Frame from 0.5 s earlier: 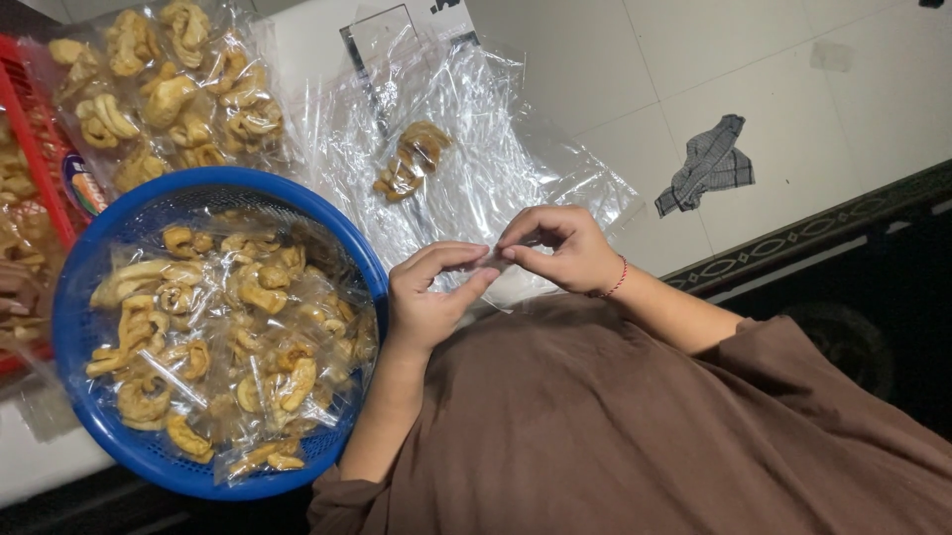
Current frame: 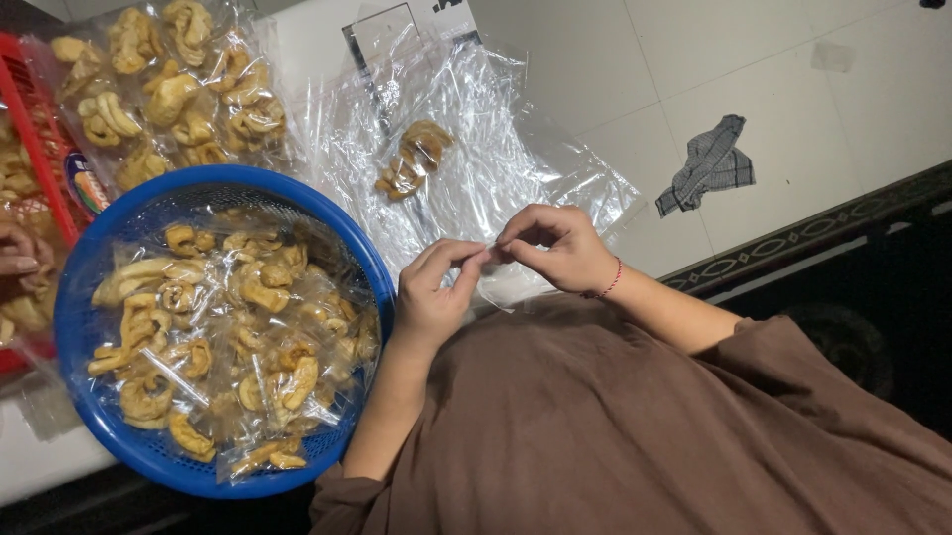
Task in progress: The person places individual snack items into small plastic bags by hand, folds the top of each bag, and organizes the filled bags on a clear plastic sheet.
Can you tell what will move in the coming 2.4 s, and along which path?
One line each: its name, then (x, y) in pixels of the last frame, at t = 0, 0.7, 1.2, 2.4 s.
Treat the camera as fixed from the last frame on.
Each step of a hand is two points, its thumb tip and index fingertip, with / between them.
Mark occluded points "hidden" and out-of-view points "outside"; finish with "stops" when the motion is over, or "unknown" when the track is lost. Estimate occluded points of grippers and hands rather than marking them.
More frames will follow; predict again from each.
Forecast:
right hand: (504, 244)/(499, 242) (505, 250)/(497, 252) (517, 241)/(507, 249) (495, 267)/(489, 257)

